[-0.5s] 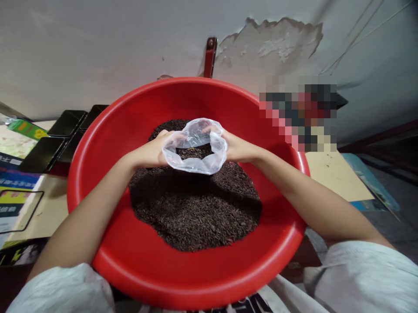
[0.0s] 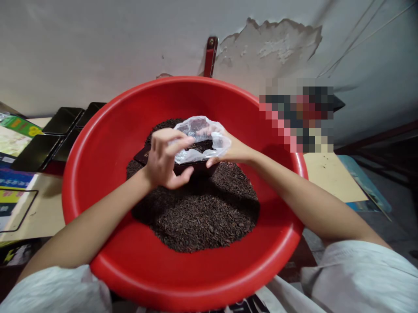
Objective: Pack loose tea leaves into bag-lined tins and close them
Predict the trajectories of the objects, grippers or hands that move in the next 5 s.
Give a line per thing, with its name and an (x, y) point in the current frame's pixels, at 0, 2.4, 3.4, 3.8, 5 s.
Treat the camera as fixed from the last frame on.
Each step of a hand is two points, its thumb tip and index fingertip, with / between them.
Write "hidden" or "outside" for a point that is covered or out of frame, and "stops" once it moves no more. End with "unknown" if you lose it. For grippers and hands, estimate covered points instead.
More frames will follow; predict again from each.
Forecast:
left hand: (195, 167)/(197, 139) (197, 157)/(200, 147) (190, 150)/(192, 134) (191, 158)/(199, 142) (196, 165)/(195, 151)

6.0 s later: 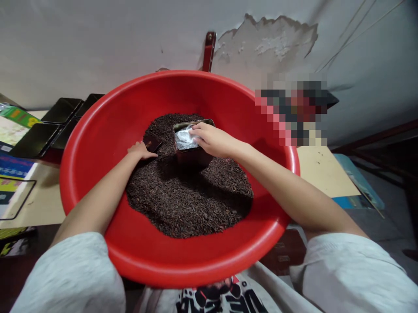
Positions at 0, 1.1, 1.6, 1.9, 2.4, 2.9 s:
red tea tin: (193, 156) (202, 153) (198, 153) (198, 155) (195, 156) (202, 156)
black tin lid with gold emblem: hidden (198, 125) (200, 127) (194, 128) (193, 135) (196, 134)
right hand: (194, 138)/(188, 136) (205, 105)/(202, 99) (208, 104)/(209, 118) unknown

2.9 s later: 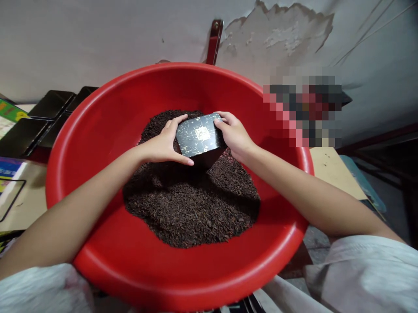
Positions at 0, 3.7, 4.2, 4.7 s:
red tea tin: (205, 158) (210, 161) (202, 158) (190, 150)
black tin lid with gold emblem: (200, 135) (209, 141) (201, 135) (189, 123)
left hand: (190, 164)/(189, 114) (208, 168)/(212, 134) (191, 158)/(196, 124) (179, 143)/(165, 113)

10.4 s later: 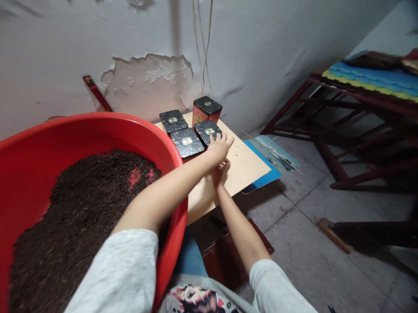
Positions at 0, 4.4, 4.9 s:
red tea tin: (209, 148) (152, 186) hidden
black tin lid with gold emblem: (208, 131) (160, 165) (160, 165)
red tea tin: hidden (86, 209) (103, 193)
black tin lid with gold underside: hidden (53, 202) outside
left hand: (224, 153)/(232, 139) (55, 221)/(60, 213) outside

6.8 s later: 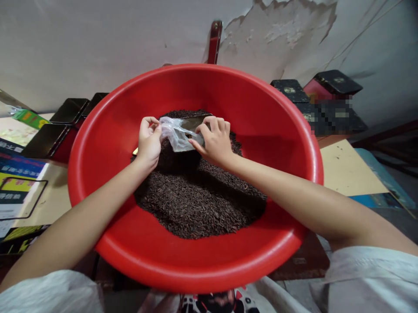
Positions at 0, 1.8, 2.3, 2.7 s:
red tea tin: (191, 148) (198, 154) (194, 143) (194, 143)
clear plastic liner bag: (179, 135) (197, 139) (193, 126) (194, 126)
left hand: (163, 127)/(160, 124) (174, 137)/(175, 131) (187, 143)/(172, 135) (186, 143)/(173, 135)

